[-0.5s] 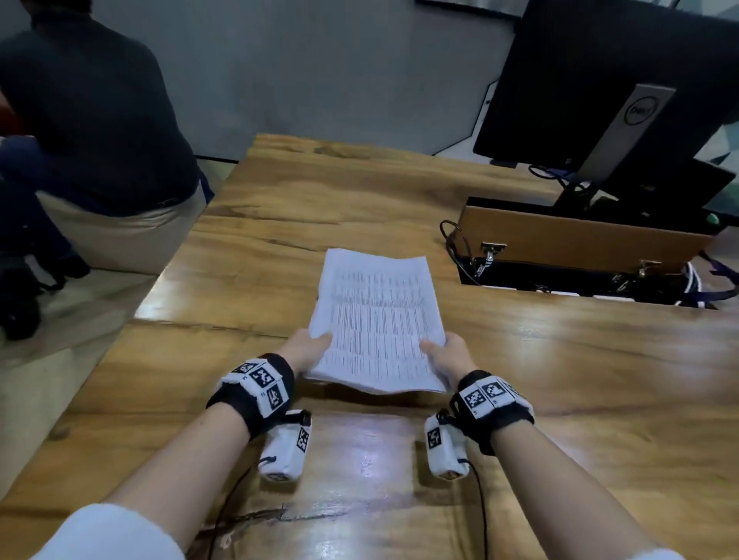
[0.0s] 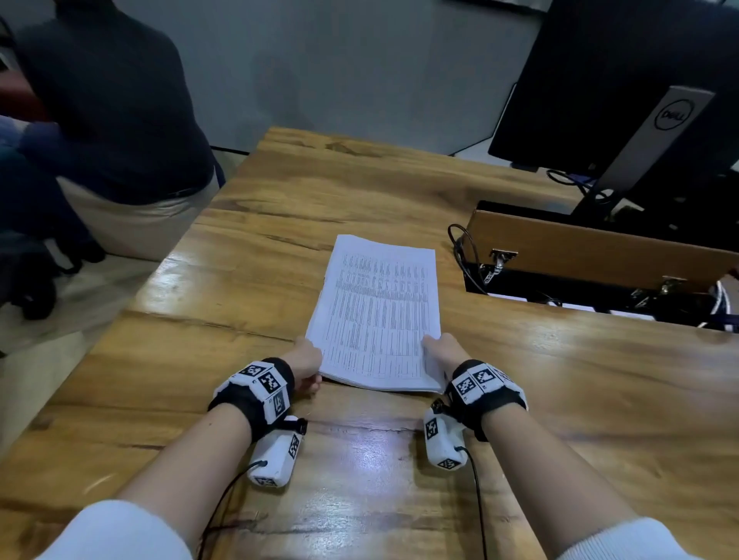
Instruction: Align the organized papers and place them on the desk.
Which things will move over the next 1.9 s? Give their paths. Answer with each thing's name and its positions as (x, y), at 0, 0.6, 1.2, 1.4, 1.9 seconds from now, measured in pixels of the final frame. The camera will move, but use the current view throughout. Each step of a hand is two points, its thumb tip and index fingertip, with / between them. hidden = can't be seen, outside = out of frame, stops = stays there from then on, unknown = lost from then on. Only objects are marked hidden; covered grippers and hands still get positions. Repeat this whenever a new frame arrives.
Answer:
stack of printed white papers: (379, 309) (372, 297) stops
left hand: (316, 349)/(324, 366) (297, 335)/(313, 336) (305, 339)/(306, 338) (303, 344)/(308, 340) (296, 348)/(297, 346)
right hand: (424, 338)/(427, 349) (433, 354)/(418, 355) (435, 353)/(425, 359) (433, 354)/(419, 357) (435, 363)/(430, 358)

